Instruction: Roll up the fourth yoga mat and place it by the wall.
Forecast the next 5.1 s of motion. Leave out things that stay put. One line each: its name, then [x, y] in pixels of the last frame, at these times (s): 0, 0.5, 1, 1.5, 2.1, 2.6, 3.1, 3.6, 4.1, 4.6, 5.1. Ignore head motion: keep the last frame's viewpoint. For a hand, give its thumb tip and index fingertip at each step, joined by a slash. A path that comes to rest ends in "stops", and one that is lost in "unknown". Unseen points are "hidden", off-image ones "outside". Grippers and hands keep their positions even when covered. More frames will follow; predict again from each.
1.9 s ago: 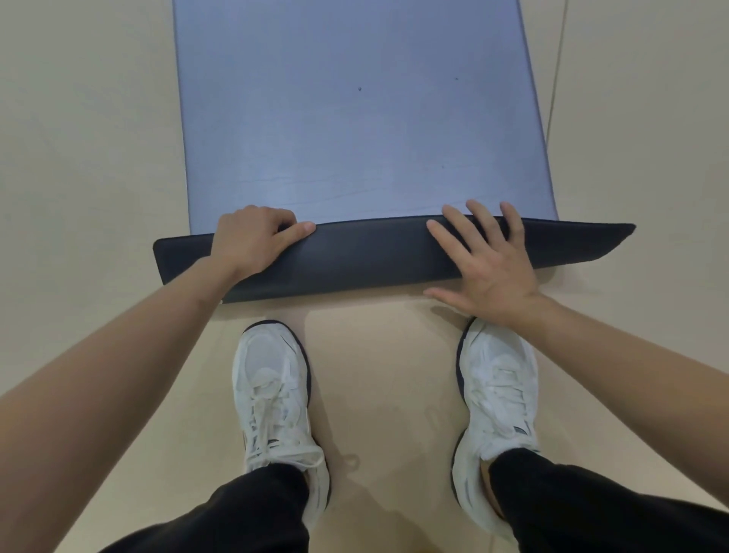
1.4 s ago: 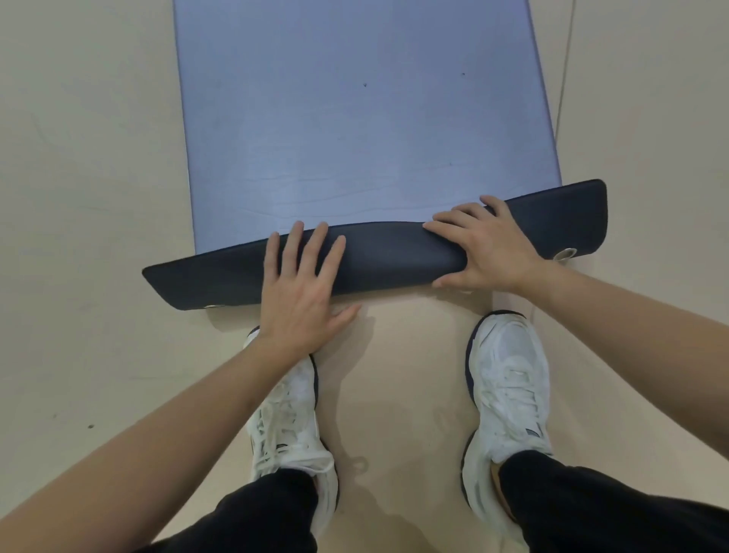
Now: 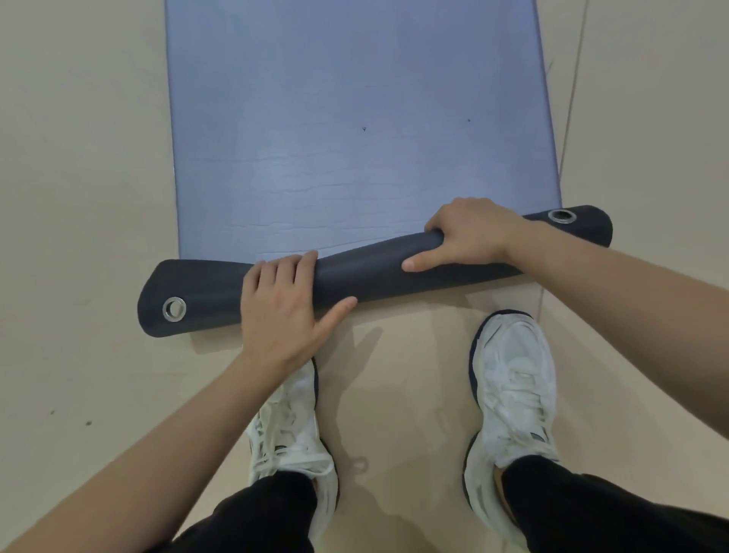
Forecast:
blue and black yoga mat: [364, 160] [359, 134] [360, 125] [357, 103] [354, 86] [369, 156] [367, 153] [365, 138] [370, 121] [368, 89] [365, 79]
left hand: [346, 294]/[305, 261] [348, 211]/[306, 217] [344, 226]/[327, 202] [363, 233]/[335, 161] [362, 195]/[338, 155] [372, 292]/[352, 253] [374, 266]/[350, 213] [369, 197]/[353, 178] [364, 238]/[337, 177] [374, 193]/[338, 111] [375, 178]/[340, 107]
right hand: [402, 263]/[449, 252] [403, 237]/[435, 204] [403, 227]/[425, 181] [395, 177]/[416, 147] [405, 197]/[429, 145] [420, 299]/[432, 257] [412, 227]/[431, 194] [404, 261]/[419, 196] [404, 203]/[409, 150] [416, 154]/[449, 109] [432, 159]/[469, 98]

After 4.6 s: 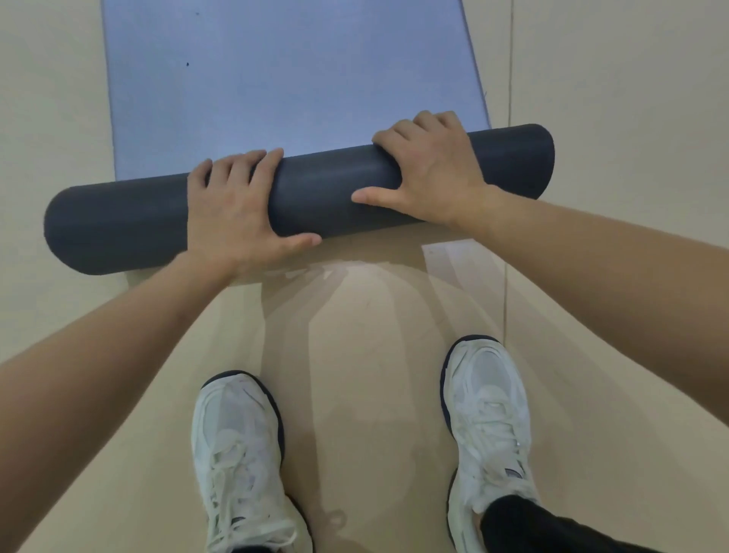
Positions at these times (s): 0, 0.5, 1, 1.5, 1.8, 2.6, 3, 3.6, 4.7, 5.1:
blue and black yoga mat: [298, 131] [295, 121] [316, 187] [313, 188] [313, 179] [309, 157] [305, 136] [308, 164] [304, 198] [302, 181]
left hand: [318, 232]/[273, 153] [317, 216]/[276, 149] [329, 338]/[295, 264] [336, 327]/[290, 253] [334, 280]/[296, 219] [314, 250]/[280, 181] [314, 222]/[281, 127] [305, 269]/[283, 195] [328, 282]/[310, 235] [319, 219]/[308, 196]
right hand: [353, 191]/[385, 143] [372, 193]/[404, 131] [392, 320]/[422, 262] [394, 282]/[411, 253] [393, 249]/[415, 208] [384, 222]/[402, 155] [377, 186]/[398, 104] [379, 258]/[408, 186] [393, 266]/[410, 224] [388, 251]/[409, 201]

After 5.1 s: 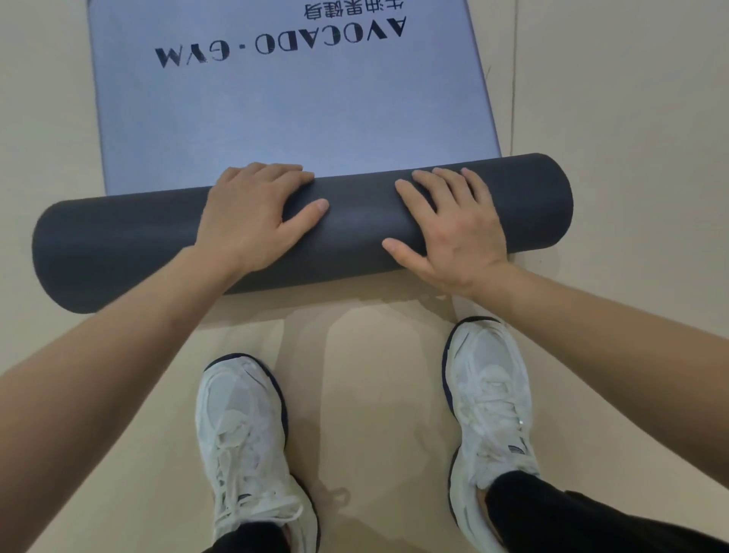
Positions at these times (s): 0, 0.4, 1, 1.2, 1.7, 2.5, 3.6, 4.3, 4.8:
blue and black yoga mat: [302, 160] [295, 134] [290, 103] [289, 96] [301, 162] [297, 222] [288, 185] [278, 149] [283, 148]
left hand: [320, 198]/[308, 175] [349, 235]/[308, 163] [342, 160]/[315, 79] [336, 174]/[317, 78] [339, 238]/[327, 163] [359, 309]/[329, 218] [349, 253]/[317, 149] [344, 205]/[332, 110] [328, 198]/[325, 90]
right hand: [390, 231]/[411, 180] [376, 165]/[394, 140] [365, 173]/[394, 80] [375, 176]/[390, 73] [383, 241]/[393, 166] [390, 248]/[387, 186] [376, 199]/[375, 133] [391, 199]/[380, 83] [385, 182]/[369, 88]

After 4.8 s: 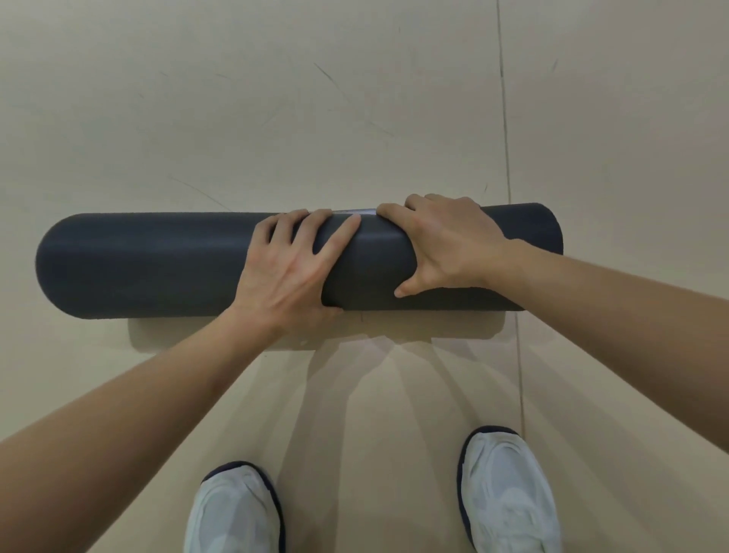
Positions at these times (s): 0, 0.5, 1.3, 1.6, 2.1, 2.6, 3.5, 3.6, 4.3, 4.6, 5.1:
blue and black yoga mat: [302, 262] [306, 393] [301, 342] [301, 326] [304, 284] [285, 278] [245, 260] [240, 257] hidden hidden hidden
left hand: [340, 305]/[342, 215] [361, 435]/[358, 354] [363, 345]/[357, 282] [365, 389]/[353, 313] [356, 311]/[340, 227] [400, 345]/[345, 312] [397, 355]/[321, 325] [393, 353]/[310, 326] unknown
right hand: [394, 293]/[380, 213] [426, 419]/[399, 322] [392, 360]/[410, 294] [388, 324]/[404, 270] [434, 327]/[447, 225] [428, 307]/[455, 222] [422, 321]/[426, 277] [417, 321]/[419, 285] unknown

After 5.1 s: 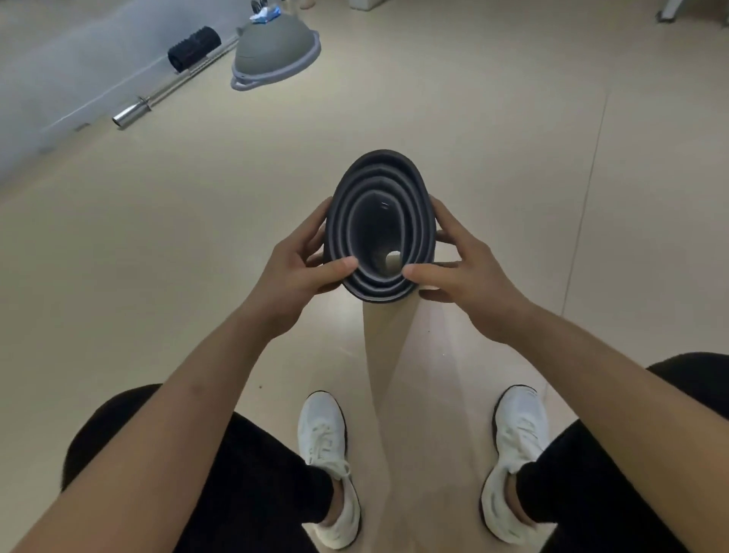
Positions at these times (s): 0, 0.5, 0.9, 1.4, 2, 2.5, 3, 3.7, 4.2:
blue and black yoga mat: [379, 227] [441, 147] [422, 115] outside outside outside outside outside outside
left hand: [355, 263]/[340, 198] [412, 170]/[389, 140] [407, 122]/[375, 117] outside outside outside outside outside outside
right hand: [410, 266]/[421, 193] [461, 180]/[481, 129] [449, 145]/[464, 101] outside outside outside outside outside outside

